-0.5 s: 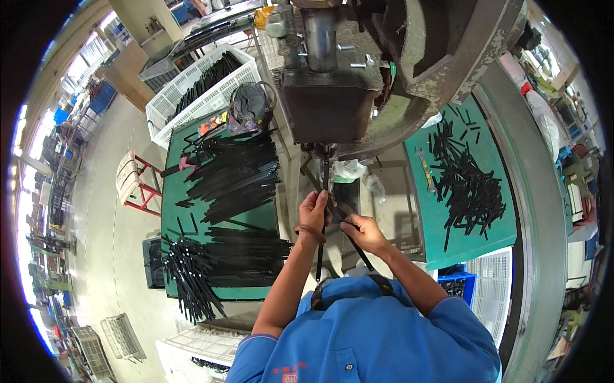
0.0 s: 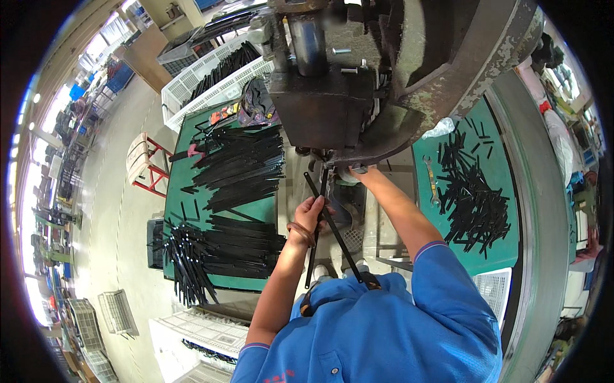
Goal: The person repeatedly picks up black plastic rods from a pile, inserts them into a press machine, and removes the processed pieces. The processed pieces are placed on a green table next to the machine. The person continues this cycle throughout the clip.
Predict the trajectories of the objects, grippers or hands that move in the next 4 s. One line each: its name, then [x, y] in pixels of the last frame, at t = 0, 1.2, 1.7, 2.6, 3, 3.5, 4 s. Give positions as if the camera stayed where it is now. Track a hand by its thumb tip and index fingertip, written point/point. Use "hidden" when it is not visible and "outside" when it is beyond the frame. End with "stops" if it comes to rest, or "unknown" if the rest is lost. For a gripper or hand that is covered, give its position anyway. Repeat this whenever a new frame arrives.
short black strip: hidden hidden hidden hidden [471, 225] [461, 209] [339, 176]
right hand: [350, 158]/[350, 150] [334, 163]/[334, 165] [338, 162]/[339, 166] [458, 221]/[461, 221] [469, 219]/[471, 224] [455, 208]/[459, 212] [339, 183]/[346, 185]

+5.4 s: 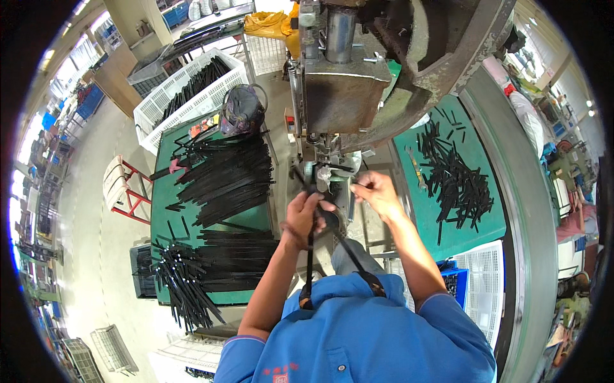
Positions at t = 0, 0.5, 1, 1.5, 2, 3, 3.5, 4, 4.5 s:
crossed pair of long black rods: [317, 209] [282, 244] [287, 244] [335, 202] [337, 203] [334, 203] [288, 280] [285, 333] [213, 361]
short black strip: [337, 168] [283, 201] [293, 195] [358, 167] [363, 173] [363, 168] [282, 224] [252, 292] [202, 333]
short black strip: [352, 201] [325, 183] [330, 159] [343, 154] [343, 154] [326, 151] [280, 232] [245, 344] [173, 374]
left hand: [313, 196]/[319, 198] [274, 233]/[280, 238] [280, 231]/[288, 234] [334, 195]/[340, 199] [338, 191]/[343, 198] [334, 189]/[340, 197] [281, 266]/[289, 281] [276, 332]/[289, 343] [206, 358]/[214, 365]
right hand: [351, 187]/[359, 188] [323, 169]/[326, 172] [321, 161]/[327, 162] [368, 170]/[362, 175] [345, 226]/[341, 230] [340, 229]/[336, 233] [284, 217]/[285, 212] [231, 283]/[244, 279] [210, 326]/[215, 330]

